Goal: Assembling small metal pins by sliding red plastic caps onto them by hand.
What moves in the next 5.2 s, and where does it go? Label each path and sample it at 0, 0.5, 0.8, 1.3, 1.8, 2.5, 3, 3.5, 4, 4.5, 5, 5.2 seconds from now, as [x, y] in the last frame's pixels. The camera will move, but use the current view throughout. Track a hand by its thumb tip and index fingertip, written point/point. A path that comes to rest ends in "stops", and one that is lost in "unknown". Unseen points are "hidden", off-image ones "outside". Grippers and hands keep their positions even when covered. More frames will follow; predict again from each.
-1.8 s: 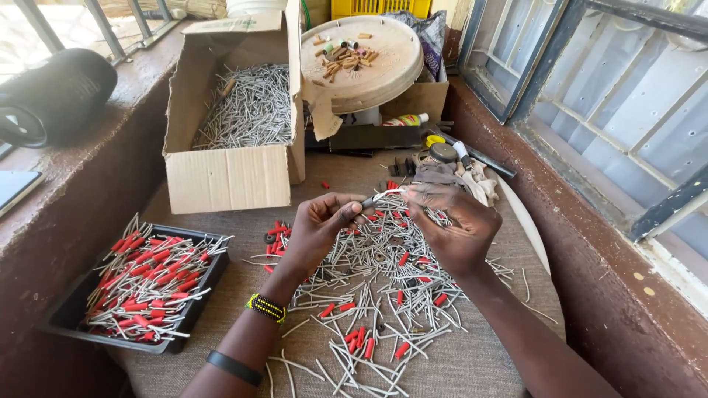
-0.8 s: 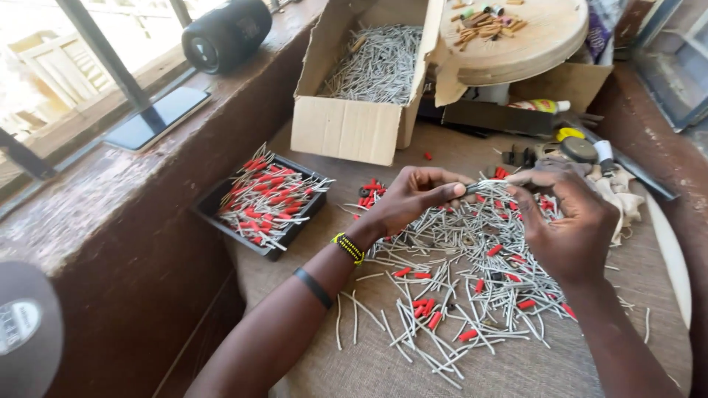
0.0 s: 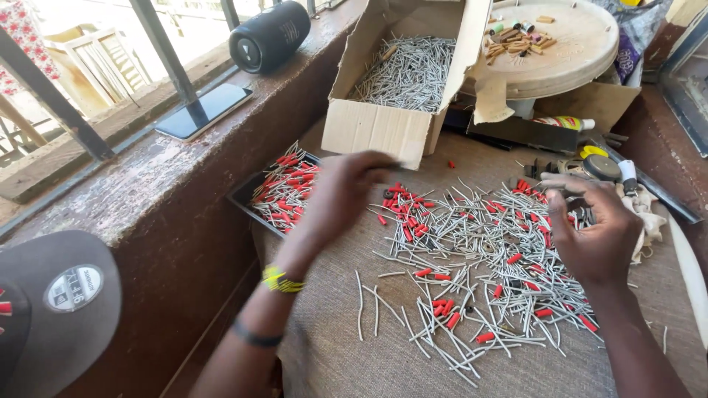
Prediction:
black plastic cap with metal pins: [392, 166] [263, 187] hidden hidden hidden hidden hidden hidden hidden hidden hidden hidden
red plastic cap: hidden hidden hidden hidden hidden hidden [489, 188] [493, 189] [501, 196] [501, 193] stops
small bunch of grey metal pins: hidden hidden hidden hidden hidden hidden [514, 201] [523, 201] [530, 203] [520, 198] stops
left hand: [384, 173]/[399, 166] [257, 200]/[263, 187] [243, 210]/[256, 179] [421, 223]/[432, 214] [440, 222]/[446, 224] [493, 226]/[489, 217] [488, 192]/[489, 174] [494, 188]/[497, 175] [500, 196]/[504, 182] [498, 190]/[498, 181] [492, 185]/[493, 179] [493, 187]/[493, 179]
right hand: [557, 193]/[559, 180] [549, 198]/[542, 191] [528, 214]/[526, 206] [504, 236]/[501, 229] [552, 210]/[540, 193] [536, 257]/[532, 259] [534, 214]/[513, 202] [530, 212]/[520, 196] [532, 210]/[527, 199] [530, 208]/[531, 196] [544, 201]/[543, 192] [543, 199]/[539, 191]

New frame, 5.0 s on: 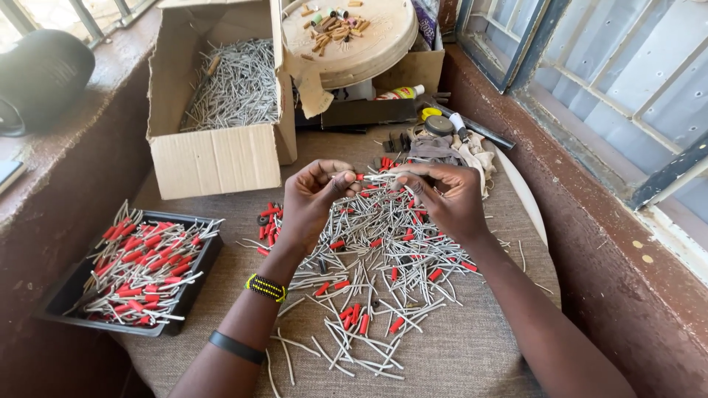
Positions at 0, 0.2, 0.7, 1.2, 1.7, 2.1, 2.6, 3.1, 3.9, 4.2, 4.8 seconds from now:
small bunch of grey metal pins: [378, 177] [379, 178] [361, 183] [374, 179] [372, 171] [382, 182] [384, 186] [366, 172] [372, 177] [378, 182] [382, 182]
left hand: [354, 176]/[353, 169] [355, 177]/[353, 169] [369, 189]/[353, 164] [362, 186]/[360, 173] [351, 171]/[344, 158] [361, 181]/[354, 165] [365, 180]/[358, 168] [345, 170]/[339, 164] [350, 174]/[345, 167] [356, 177]/[352, 170] [363, 181]/[358, 171]
right hand: [401, 176]/[397, 168] [398, 176]/[392, 169] [399, 175]/[389, 172] [399, 181]/[389, 173] [399, 171]/[393, 162] [403, 177]/[396, 171] [400, 180]/[394, 174] [395, 192]/[389, 185] [402, 177]/[406, 171] [394, 180]/[396, 175] [393, 182]/[398, 180]

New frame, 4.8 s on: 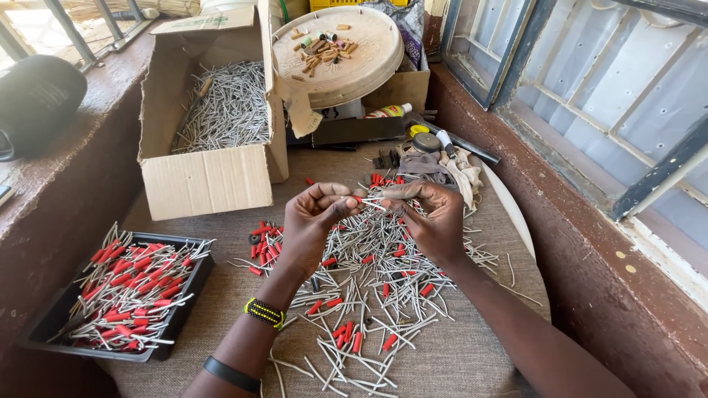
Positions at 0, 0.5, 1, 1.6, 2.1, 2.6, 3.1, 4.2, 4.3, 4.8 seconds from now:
red plastic cap: [356, 200] [361, 200] [363, 204] [321, 183] [318, 180] [355, 203] [358, 201] [366, 211] stops
small bunch of grey metal pins: [373, 202] [371, 201] [369, 205] [338, 187] [334, 183] [369, 205] [369, 201] [376, 200] [375, 199] [379, 208]
left hand: [354, 201]/[350, 191] [359, 201]/[353, 186] [364, 204]/[359, 188] [319, 176]/[317, 175] [308, 173]/[313, 173] [352, 194]/[351, 196] [354, 195]/[350, 199] [370, 214]/[367, 205] [370, 214]/[367, 204] [371, 214]/[373, 205]
right hand: [384, 202]/[388, 199] [382, 205]/[383, 202] [375, 211]/[382, 209] [377, 257]/[375, 247] [379, 214]/[367, 198] [384, 202]/[379, 197] [381, 201]/[374, 198] [383, 202]/[378, 198] [385, 204]/[380, 200] [384, 210]/[379, 207]

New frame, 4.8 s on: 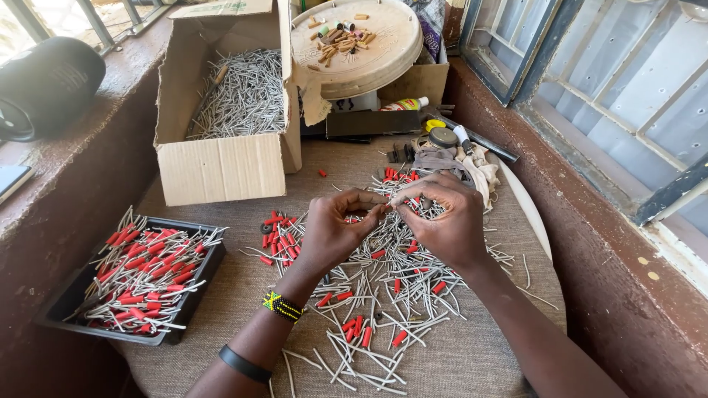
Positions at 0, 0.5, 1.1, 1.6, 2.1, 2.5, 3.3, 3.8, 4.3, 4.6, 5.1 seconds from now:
red plastic cap: [385, 207] [382, 206] [372, 210] [359, 190] [106, 227] hidden hidden hidden hidden hidden hidden
small bunch of grey metal pins: [394, 201] hidden hidden [372, 179] [127, 207] hidden hidden hidden hidden hidden hidden
left hand: [385, 207]/[388, 198] [384, 213]/[389, 200] [378, 210]/[372, 204] [358, 191]/[355, 172] [107, 231]/[109, 210] [39, 329]/[63, 320] [305, 220]/[322, 217] [327, 212]/[332, 209] [358, 222]/[366, 221] [366, 199]/[369, 189] [366, 192]/[367, 187]
right hand: [398, 204]/[394, 201] [394, 202]/[389, 200] [389, 206]/[384, 204] [412, 180]/[405, 169] [401, 185]/[395, 183] [387, 200]/[385, 195] [380, 270]/[364, 208] [407, 230]/[399, 214] [399, 218]/[399, 206] [411, 191]/[404, 182] [401, 195]/[394, 188]

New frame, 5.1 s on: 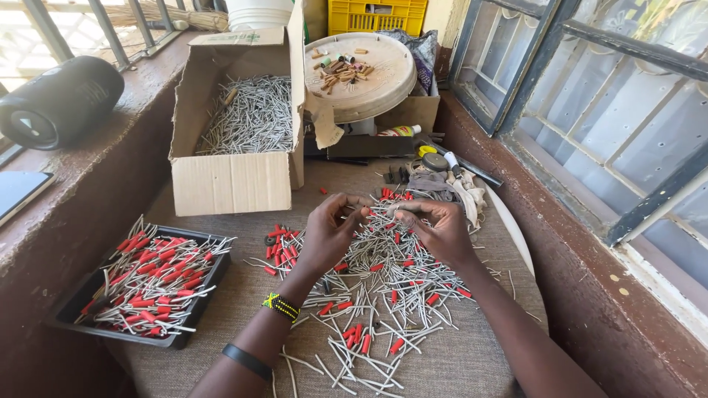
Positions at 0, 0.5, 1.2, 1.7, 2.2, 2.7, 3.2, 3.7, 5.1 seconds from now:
red plastic cap: [366, 211] [370, 207] [383, 218] [381, 221] [359, 205] [363, 206] [370, 209] [376, 213] [358, 201]
small bunch of grey metal pins: [386, 211] [386, 203] [392, 215] [389, 219] [370, 208] [381, 209] [385, 210] [386, 214] [370, 201]
left hand: [367, 211]/[368, 206] [367, 209]/[369, 202] [376, 220]/[376, 215] [379, 221]/[380, 222] [358, 206]/[358, 206] [359, 205]/[362, 202] [366, 208]/[368, 206] [376, 214]/[378, 209] [354, 199]/[363, 198]
right hand: [399, 214]/[393, 208] [402, 212]/[396, 200] [390, 220]/[389, 200] [391, 227]/[392, 209] [400, 248]/[402, 248] [398, 213]/[395, 208] [398, 205]/[395, 202] [395, 211]/[390, 209] [392, 245]/[394, 243]

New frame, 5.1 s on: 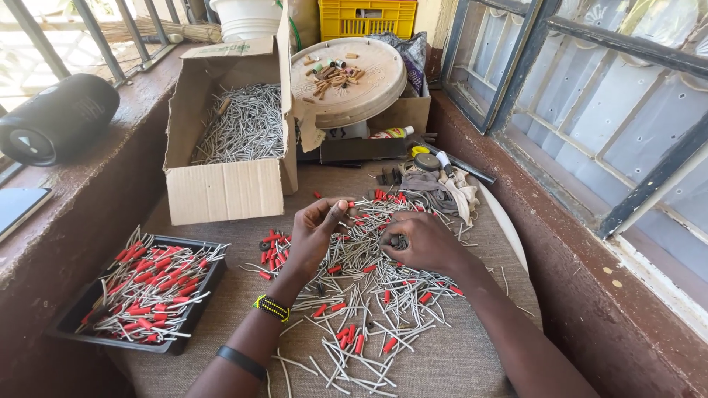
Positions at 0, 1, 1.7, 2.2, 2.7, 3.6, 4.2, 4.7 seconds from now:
red plastic cap: [350, 205] [350, 208] [362, 215] [367, 215] [368, 218] [376, 222] [110, 239] hidden
small bunch of grey metal pins: [362, 205] [359, 204] [379, 210] [379, 208] [378, 215] [384, 218] [124, 224] hidden
left hand: [345, 203]/[354, 201] [349, 208]/[358, 203] [364, 219]/[363, 209] [367, 220]/[365, 211] [368, 219]/[373, 218] [374, 224]/[378, 218] [118, 250]/[109, 249] [88, 299]/[94, 288]
right hand: [386, 247]/[387, 245] [384, 241]/[384, 238] [392, 211]/[395, 206] [385, 211]/[387, 207] [382, 217]/[386, 211] [386, 217]/[391, 210] [380, 220]/[381, 215] [374, 228]/[374, 223]

